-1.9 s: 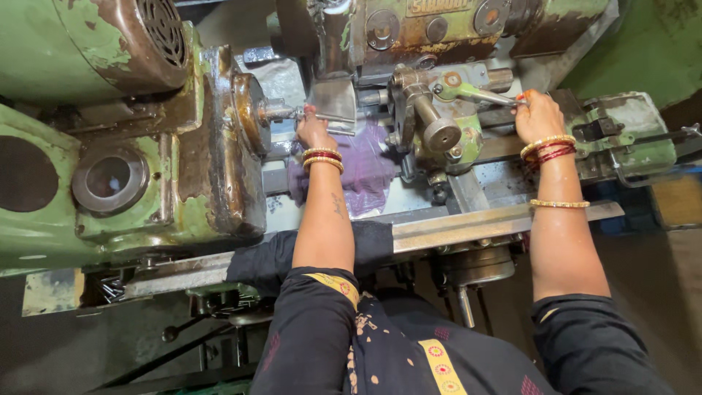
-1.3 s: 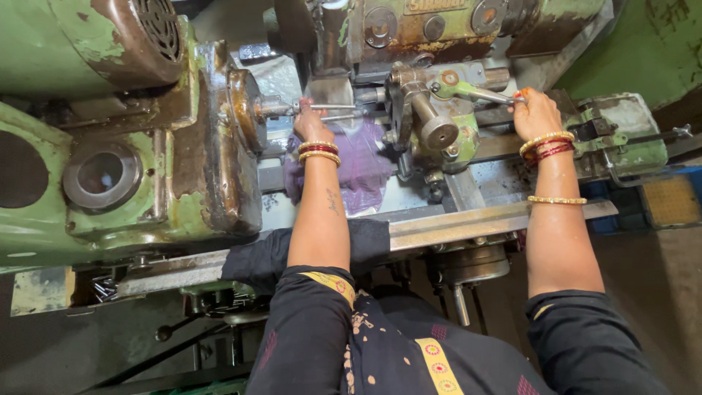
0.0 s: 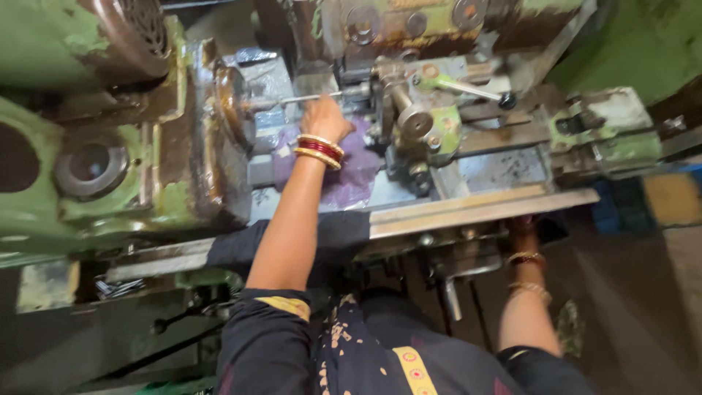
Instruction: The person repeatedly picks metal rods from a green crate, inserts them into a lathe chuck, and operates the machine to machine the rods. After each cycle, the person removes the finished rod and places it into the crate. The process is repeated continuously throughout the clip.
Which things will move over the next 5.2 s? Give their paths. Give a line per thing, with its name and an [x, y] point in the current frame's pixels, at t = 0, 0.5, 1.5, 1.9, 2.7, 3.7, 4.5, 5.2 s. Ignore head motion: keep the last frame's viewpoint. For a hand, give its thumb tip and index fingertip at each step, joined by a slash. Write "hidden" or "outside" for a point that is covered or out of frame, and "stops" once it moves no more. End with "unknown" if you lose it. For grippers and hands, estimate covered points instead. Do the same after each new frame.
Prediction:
steel rod: [226, 201] [75, 340] outside [134, 367] hidden hidden hidden hidden
steel rod: hidden hidden hidden hidden hidden outside [149, 393] [140, 387]
metal clamp ring with pin: hidden [31, 335] outside [137, 362] [205, 301] [210, 299] [145, 358] [138, 362]
small metal wrench key: hidden hidden [163, 384] [180, 358] [217, 304] [222, 302] [201, 362] hidden
left hand: [350, 126]/[327, 110] [25, 344]/[40, 337] [146, 390]/[125, 394] [142, 358]/[130, 357] outside outside [144, 378]/[122, 353] [140, 365]/[108, 361]
right hand: [522, 210]/[515, 209] [375, 254]/[377, 242] [158, 379]/[167, 386] [161, 346]/[157, 345] [216, 298]/[222, 300] [219, 298]/[228, 300] [174, 343]/[179, 354] [159, 340]/[163, 347]

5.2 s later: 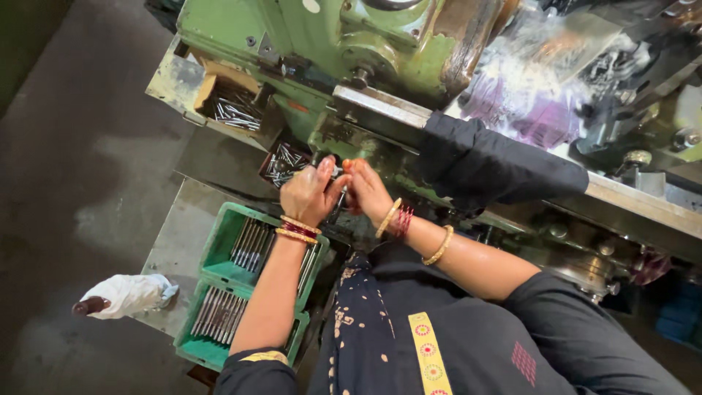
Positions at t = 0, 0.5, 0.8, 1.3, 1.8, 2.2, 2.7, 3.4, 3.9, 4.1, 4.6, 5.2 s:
steel rod: [338, 189] [306, 186] [313, 190] [280, 224] [301, 215] [300, 219] [310, 217] [437, 191] [599, 28] [565, 67] [559, 64] [559, 61]
metal clamp ring with pin: [335, 170] [331, 175] [340, 187] [279, 223] [299, 213] [299, 217] [308, 215] [433, 190] [601, 22] [571, 17] [550, 31] [546, 30]
small metal wrench key: hidden hidden hidden [414, 189] [425, 194] [429, 197] [447, 196] [540, 184] outside outside hidden hidden
left hand: [345, 173]/[328, 153] [346, 171]/[327, 178] [355, 175]/[336, 187] [291, 203]/[279, 227] [315, 194]/[296, 219] [313, 199]/[296, 223] [321, 197]/[304, 218] [450, 174]/[426, 186] [643, 29]/[611, 55] [607, 9]/[596, 17] [566, 24]/[568, 28] [563, 26]/[564, 29]
right hand: [350, 165]/[346, 172] [345, 171]/[333, 187] [356, 175]/[354, 201] [406, 189]/[402, 199] [415, 195]/[410, 206] [422, 199]/[416, 210] [439, 199]/[433, 209] [532, 184]/[519, 191] outside outside outside outside

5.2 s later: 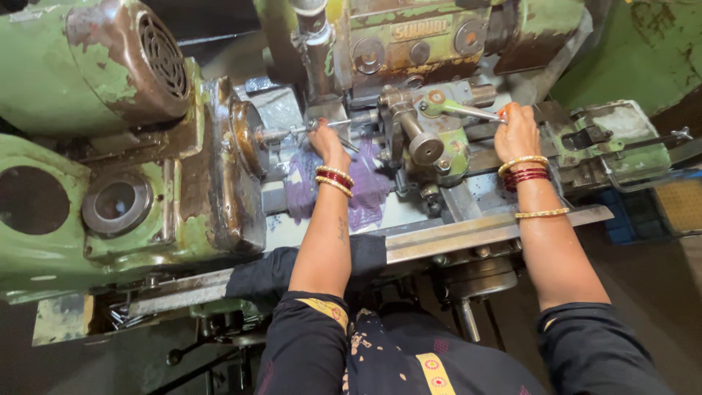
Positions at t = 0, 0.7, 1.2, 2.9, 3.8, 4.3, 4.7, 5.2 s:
tailstock lever with black knob: [469, 111] [469, 111] [469, 108] [482, 119] stops
steel rod: [324, 125] [325, 125] [330, 150] [265, 182] outside outside outside hidden
steel rod: [340, 139] [328, 137] [327, 137] [317, 133] hidden hidden hidden hidden
metal clamp ring with pin: [313, 126] [300, 123] [300, 130] [280, 140] hidden hidden hidden hidden
metal clamp ring with pin: [293, 132] [292, 134] hidden [276, 174] outside outside [195, 346] [240, 315]
small metal wrench key: hidden hidden hidden hidden [187, 386] [211, 360] [230, 339] [251, 316]
left hand: [321, 118]/[325, 118] [306, 111]/[312, 112] [306, 120]/[310, 127] [296, 184]/[264, 164] outside outside outside outside
right hand: [507, 125]/[503, 114] [505, 117]/[500, 120] [506, 117]/[508, 115] [655, 245]/[654, 229] [189, 376]/[193, 385] outside [210, 340]/[212, 342] [250, 313]/[258, 315]

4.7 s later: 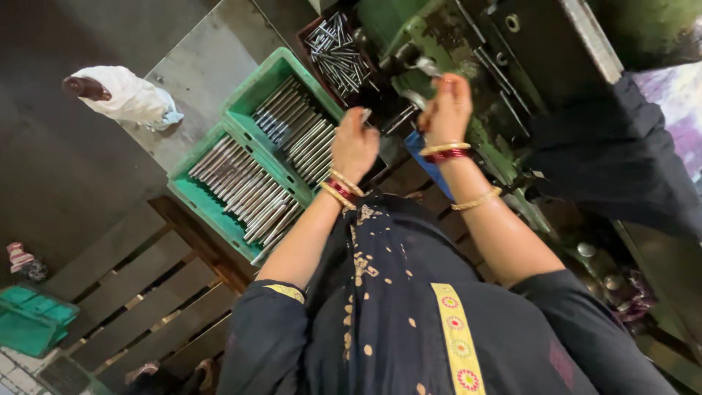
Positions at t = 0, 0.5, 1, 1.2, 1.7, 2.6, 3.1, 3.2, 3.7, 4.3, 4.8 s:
steel rod: hidden hidden hidden [254, 190] [347, 108] [409, 104] [407, 106] [412, 105] [435, 127] [342, 109] [345, 95]
metal clamp ring with pin: [426, 67] [484, 97] [487, 98] [482, 98] [430, 104] [412, 99] [424, 134] [427, 136] [430, 157] [343, 108] [346, 94]
small metal wrench key: [466, 103] [491, 110] [491, 113] [486, 113] [433, 120] hidden hidden hidden hidden [564, 160] [592, 178]
left hand: [369, 125]/[364, 107] [276, 138]/[282, 125] [260, 195]/[249, 178] [259, 188]/[253, 182] [353, 111]/[352, 93] [430, 111]/[429, 96] [454, 128]/[437, 129] [459, 127]/[440, 127] [480, 150]/[457, 153] [372, 97]/[344, 119] [374, 81]/[346, 101]
right hand: [447, 81]/[443, 83] [498, 108]/[493, 116] [502, 110]/[497, 117] [498, 108]/[490, 117] [446, 114]/[439, 124] [429, 107]/[423, 114] [431, 130]/[433, 162] [433, 126]/[438, 163] [441, 128]/[436, 162] [557, 160]/[541, 162] [585, 176]/[567, 175]

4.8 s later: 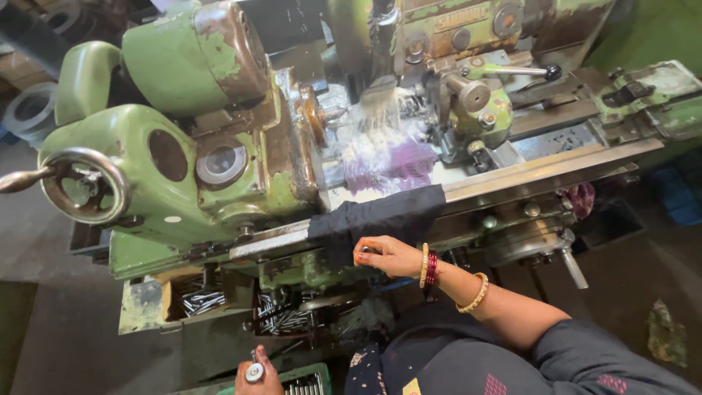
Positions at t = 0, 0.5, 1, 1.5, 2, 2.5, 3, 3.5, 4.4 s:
steel rod: [254, 373] [258, 367] [266, 361] [289, 333] [354, 245] [401, 114] [394, 108] [392, 108] [390, 104]
metal clamp ring with pin: [254, 372] [258, 366] [266, 360] [288, 333] [355, 244] [378, 92] [371, 96] [369, 98] [366, 94]
small metal wrench key: [365, 250] [370, 246] [375, 242] [389, 231] [465, 162] [562, 35] hidden hidden hidden
left hand: [259, 345]/[260, 373] [263, 343]/[265, 373] [271, 333]/[270, 361] [296, 307]/[290, 332] [367, 212]/[353, 237] [389, 74]/[389, 84] [377, 87]/[378, 91] [374, 89]/[379, 91] [370, 82]/[379, 90]
right hand: [359, 257]/[359, 263] [363, 254]/[363, 260] [368, 250]/[368, 256] [383, 240]/[381, 246] [462, 170]/[456, 168] [567, 35]/[571, 17] [543, 70]/[539, 61] [547, 73]/[542, 63] [540, 69]/[542, 76]

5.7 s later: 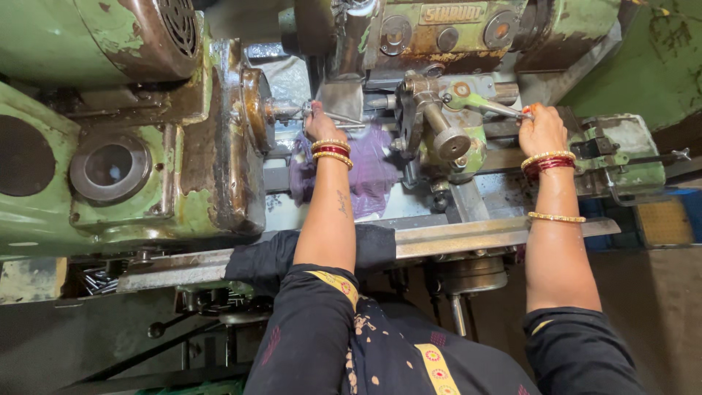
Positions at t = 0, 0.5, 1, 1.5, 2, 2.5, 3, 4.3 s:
steel rod: [338, 127] [344, 117] [349, 121] [250, 206] [81, 352] outside outside outside
metal clamp ring with pin: hidden hidden hidden hidden [57, 340] [160, 387] outside outside
small metal wrench key: hidden hidden hidden hidden hidden hidden [171, 377] outside
left hand: [310, 98]/[317, 96] [312, 93]/[316, 93] [321, 97]/[320, 97] [376, 142]/[371, 139] [85, 339]/[65, 330] [179, 371]/[153, 378] outside outside
right hand: [527, 119]/[528, 115] [516, 138]/[517, 133] [646, 152]/[643, 133] [530, 227]/[521, 232] [537, 255]/[518, 249] [195, 340]/[202, 339] [167, 369]/[175, 378] [147, 386]/[156, 394]

